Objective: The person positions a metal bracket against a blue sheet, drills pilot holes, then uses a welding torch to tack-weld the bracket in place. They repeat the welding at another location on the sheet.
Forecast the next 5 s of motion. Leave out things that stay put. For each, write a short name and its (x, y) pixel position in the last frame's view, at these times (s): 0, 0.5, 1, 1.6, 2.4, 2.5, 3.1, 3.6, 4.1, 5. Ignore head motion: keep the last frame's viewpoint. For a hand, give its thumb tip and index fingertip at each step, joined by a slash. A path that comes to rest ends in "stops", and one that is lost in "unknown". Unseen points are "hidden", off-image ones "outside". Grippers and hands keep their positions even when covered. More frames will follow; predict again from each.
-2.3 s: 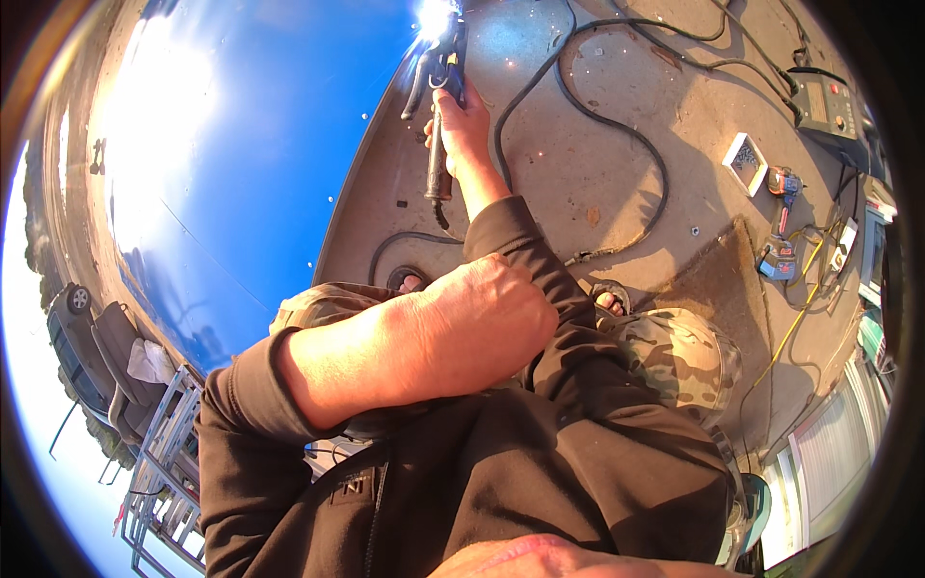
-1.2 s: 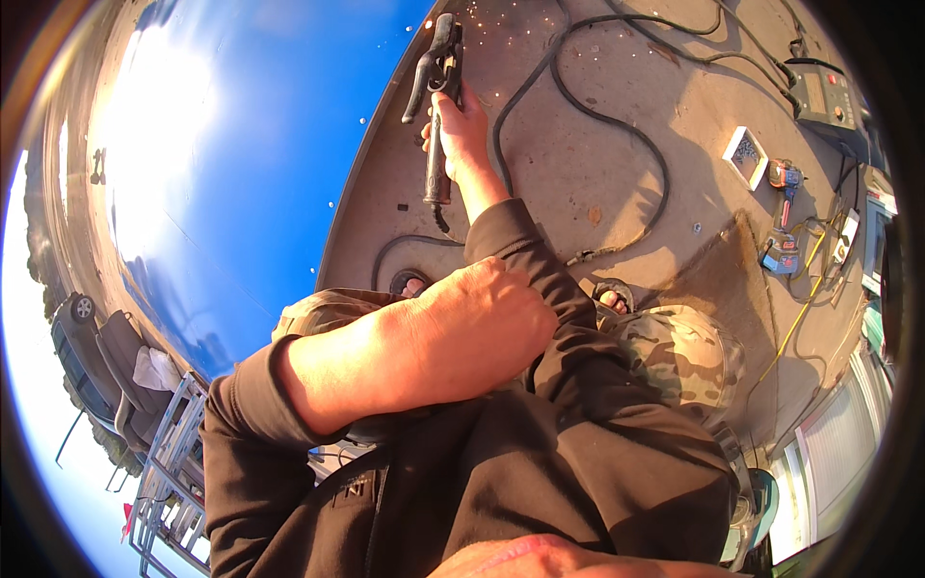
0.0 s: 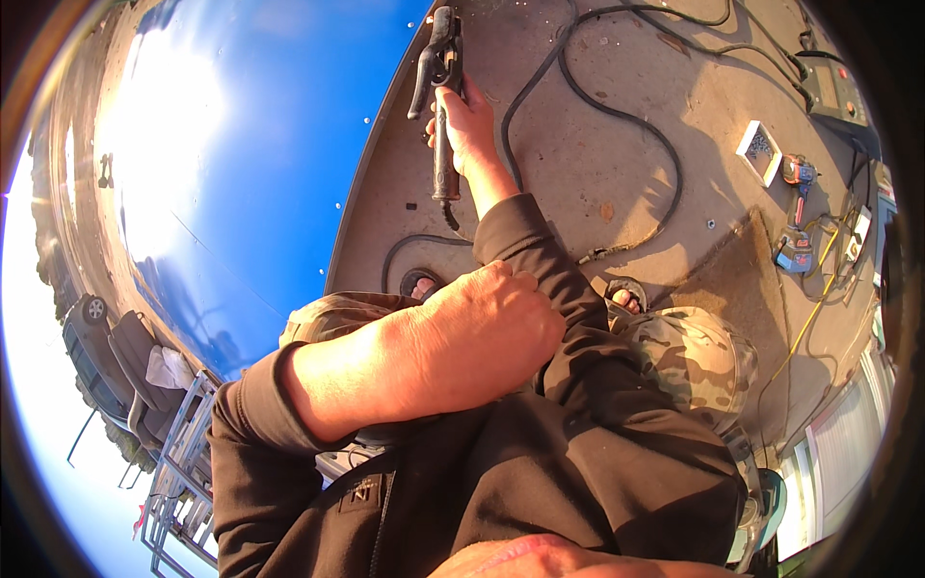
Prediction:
black welding electrode holder: (445, 101) (449, 103) (447, 104) (500, 100) (465, 104) (460, 108) (454, 108) (456, 103) (515, 85) (724, 179)
left hand: (522, 348)/(513, 335) (521, 344)/(512, 333) (525, 343)/(514, 333) (542, 340)/(529, 329) (527, 324)/(524, 315) (525, 324)/(524, 316) (524, 335)/(521, 324) (525, 341)/(528, 328) (542, 325)/(533, 317) (581, 321)/(569, 303)
right hand: (439, 89)/(442, 73) (443, 87)/(444, 75) (439, 89)/(440, 76) (504, 74)/(505, 66) (465, 84)/(457, 80) (459, 86)/(452, 82) (449, 86)/(443, 86) (449, 83)/(447, 75) (511, 59)/(506, 67) (773, 179)/(719, 162)

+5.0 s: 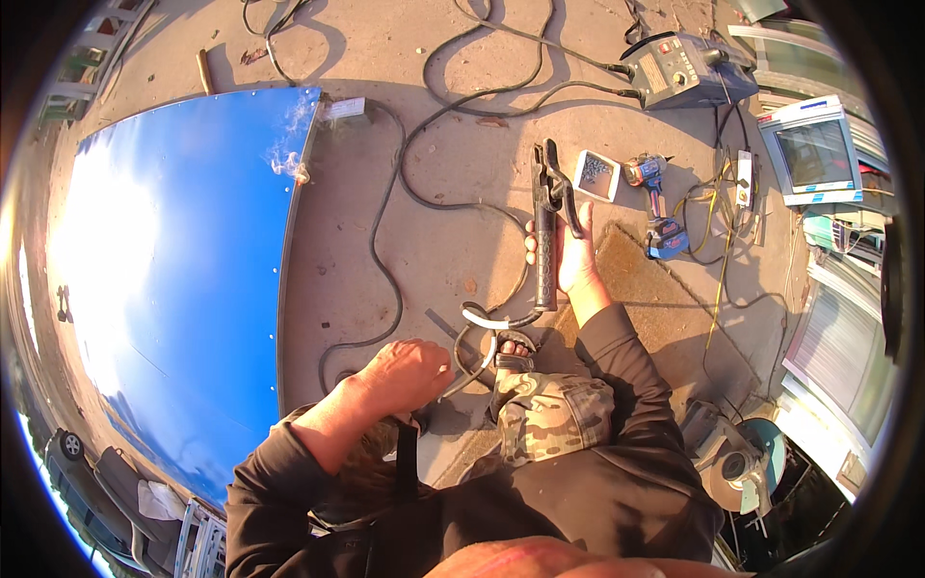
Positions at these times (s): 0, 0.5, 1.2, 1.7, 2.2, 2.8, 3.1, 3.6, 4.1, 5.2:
black welding electrode holder: (548, 224) (659, 309) (728, 265) (715, 62) (690, 49) (749, 150) (747, 96) (751, 76) (748, 62) (786, 99)
long thin welding rod: hidden (696, 68) (696, 68) (696, 68) (696, 68) (685, 49) outside outside outside outside
left hand: (447, 376)/(438, 367) (627, 449)/(593, 420) (701, 343)/(669, 308) (735, 130)/(709, 126) (731, 102)/(704, 108) (678, 39)/(672, 45) outside outside outside outside
right hand: (593, 201)/(540, 212) (706, 318)/(654, 325) (749, 249)/(732, 245) (721, 49)/(709, 60) (693, 42)/(689, 55) (754, 144)/(745, 154) (760, 95)/(738, 100) (767, 76)/(739, 79) (765, 62)/(741, 69) (808, 100)/(772, 107)

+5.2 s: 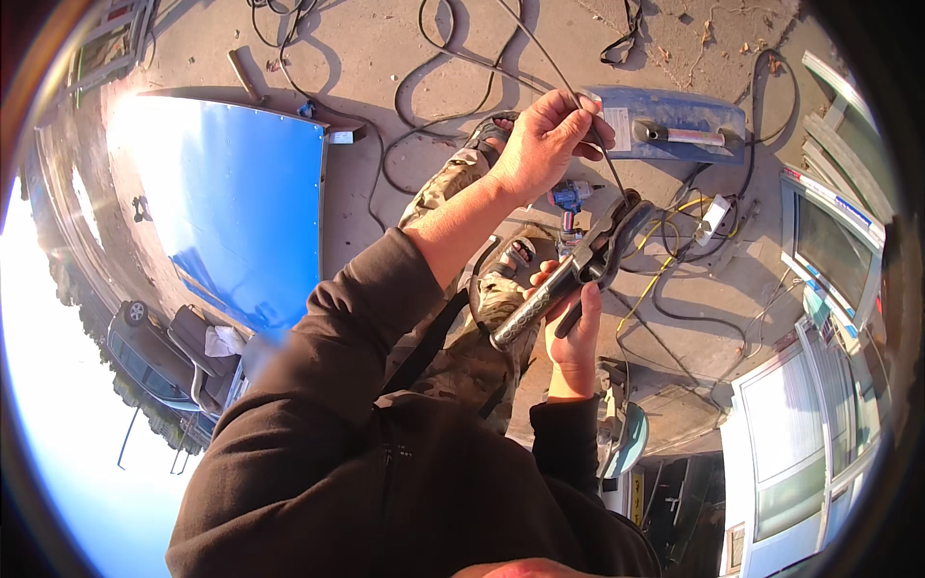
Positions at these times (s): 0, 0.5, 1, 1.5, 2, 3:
black welding electrode holder: (575, 267) (533, 371) (466, 380) (432, 396) (415, 397) (489, 291)
long thin welding rod: (571, 92) (431, 253) (364, 310) (374, 309) (339, 342) (436, 231)
left hand: (588, 109)/(597, 114) (453, 275)/(466, 261) (365, 318)/(371, 307) (408, 357)/(413, 349) (430, 407)/(437, 396) (448, 422)/(444, 412)
right hand: (599, 284)/(562, 263) (538, 385)/(522, 355) (458, 396)/(465, 373) (425, 398)/(432, 384) (404, 398)/(411, 382) (481, 280)/(482, 283)

